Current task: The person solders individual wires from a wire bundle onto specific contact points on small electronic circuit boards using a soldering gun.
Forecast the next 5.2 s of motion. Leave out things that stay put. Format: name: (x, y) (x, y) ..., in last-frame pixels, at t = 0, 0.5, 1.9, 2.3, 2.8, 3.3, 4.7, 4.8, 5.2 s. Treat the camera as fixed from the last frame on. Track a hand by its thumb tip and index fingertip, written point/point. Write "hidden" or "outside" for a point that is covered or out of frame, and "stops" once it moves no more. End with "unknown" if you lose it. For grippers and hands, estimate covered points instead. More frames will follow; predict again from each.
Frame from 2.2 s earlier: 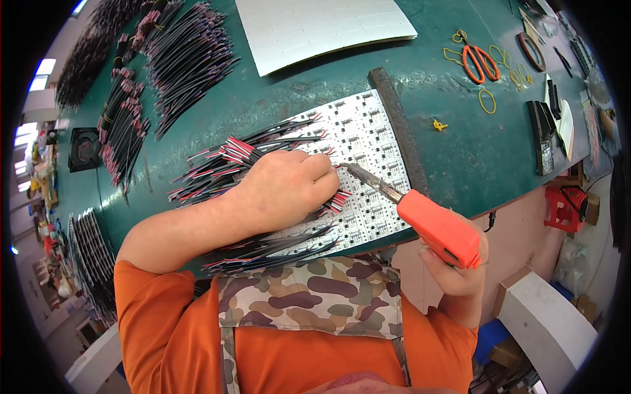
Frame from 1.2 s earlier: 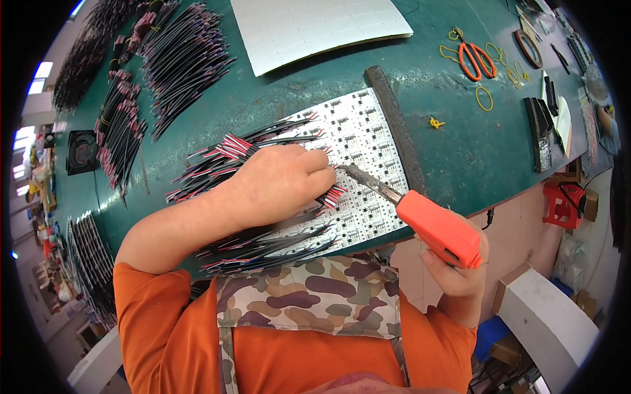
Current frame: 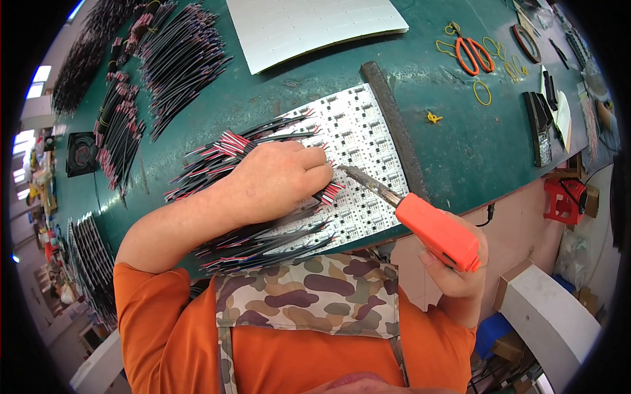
orange soldering gun: (425, 223) (424, 224) (442, 232) (429, 231) (424, 233) (431, 234) (426, 239) stops
bundle of black wires with red and white ends: (246, 151) (247, 152) (246, 167) (249, 167) stops
left hand: (312, 185)/(316, 176) (312, 184)/(317, 177) (311, 195)/(324, 182) (316, 198)/(319, 190) stops
right hand: (426, 252)/(432, 217) (424, 252)/(430, 221) (434, 265)/(449, 227) (425, 261)/(434, 224) (422, 262)/(435, 225) (428, 262)/(438, 226) (427, 265)/(438, 234) stops

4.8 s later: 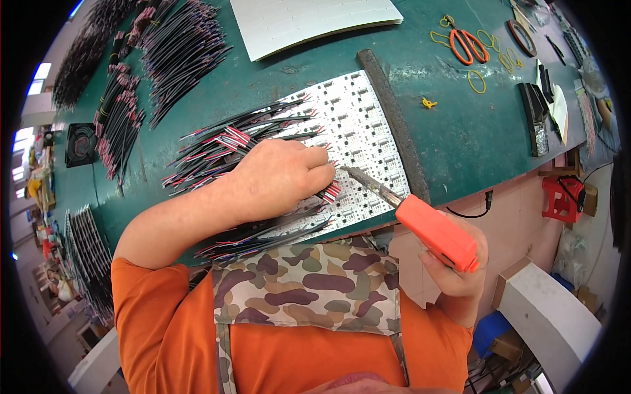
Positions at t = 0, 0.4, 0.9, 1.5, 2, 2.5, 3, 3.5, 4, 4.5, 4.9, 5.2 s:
orange soldering gun: (425, 224) (423, 225) (426, 224) (437, 222) (445, 226) (441, 231) (428, 230) (425, 233) (432, 234) (426, 235) (435, 237) (427, 238)
bundle of black wires with red and white ends: (248, 146) (248, 147) (248, 148) (248, 148) (262, 144) (248, 165) (252, 169) (254, 172) (254, 170) (254, 169) (254, 168) (255, 164)
left hand: (313, 182)/(317, 175) (314, 184)/(316, 178) (315, 183)/(316, 178) (309, 182)/(316, 173) (320, 158)/(310, 139) (314, 197)/(325, 183) (320, 198)/(335, 183) (325, 199)/(334, 187) (321, 200)/(325, 190) stops
right hand: (425, 251)/(436, 216) (424, 253)/(434, 218) (425, 255)/(432, 227) (430, 254)/(442, 217) (436, 258)/(456, 223) (433, 262)/(450, 225) (426, 260)/(435, 225) (423, 260)/(437, 227) (426, 263)/(438, 239) (423, 263)/(436, 233) (430, 263)/(438, 246) (424, 266)/(436, 241)

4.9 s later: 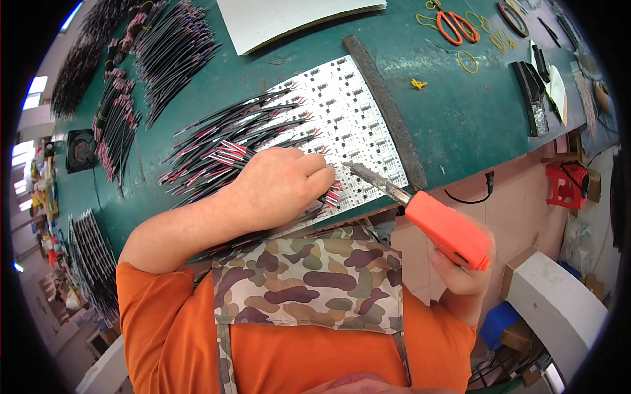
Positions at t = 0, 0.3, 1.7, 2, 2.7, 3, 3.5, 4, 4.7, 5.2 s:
orange soldering gun: (435, 222) (426, 223) (439, 227) (441, 230) (425, 234) (424, 237) (429, 239) (426, 239) stops
bundle of black wires with red and white ends: (246, 160) (247, 155) (265, 157) (246, 168) (255, 177) (256, 179) (258, 177) (257, 175) (258, 169) (259, 168)
left hand: (313, 187)/(320, 178) (312, 187)/(316, 179) (319, 170)/(313, 149) (303, 196)/(329, 180) (323, 204)/(336, 188) (328, 202)/(333, 192) (325, 206)/(334, 191) (322, 206)/(338, 189) (320, 203)/(324, 195) (322, 204)/(325, 195)
right hand: (430, 249)/(438, 231) (425, 253)/(436, 225) (437, 255)/(448, 221) (435, 262)/(447, 231) (423, 262)/(436, 225) (424, 263)/(434, 226) (428, 262)/(439, 231) (427, 265)/(437, 231) (429, 266)/(440, 234) (426, 272)/(437, 236)

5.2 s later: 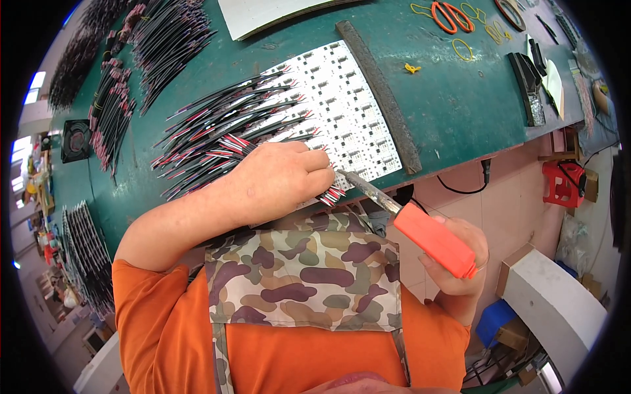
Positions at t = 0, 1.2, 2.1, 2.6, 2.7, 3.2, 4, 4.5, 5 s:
orange soldering gun: (422, 230) (440, 226) (447, 232) (436, 235) (431, 236) stops
bundle of black wires with red and white ends: (249, 152) (250, 154) (259, 163) (252, 169) (253, 168) (251, 167) (251, 163) (251, 157) (252, 156)
left hand: (314, 188)/(317, 179) (314, 190)/(329, 173) (308, 178)/(326, 161) (314, 199)/(321, 190) (315, 200)/(318, 192) (314, 199)/(320, 190) (316, 199)/(318, 191) (314, 196)/(320, 188) (311, 195)/(332, 185)
right hand: (422, 260)/(433, 221) (430, 254)/(441, 222) (437, 260)/(454, 227) (429, 262)/(443, 231) (427, 262)/(440, 230) (423, 260)/(435, 226) (427, 264)/(444, 226) (424, 264)/(438, 226) (426, 264)/(437, 230)

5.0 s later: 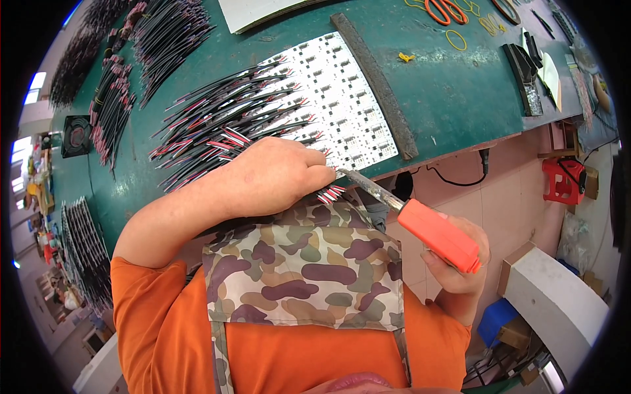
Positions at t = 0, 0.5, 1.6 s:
orange soldering gun: (426, 226) (431, 228) (467, 228)
right hand: (425, 253)/(436, 216) (429, 252)/(442, 225) (449, 256)/(462, 231)

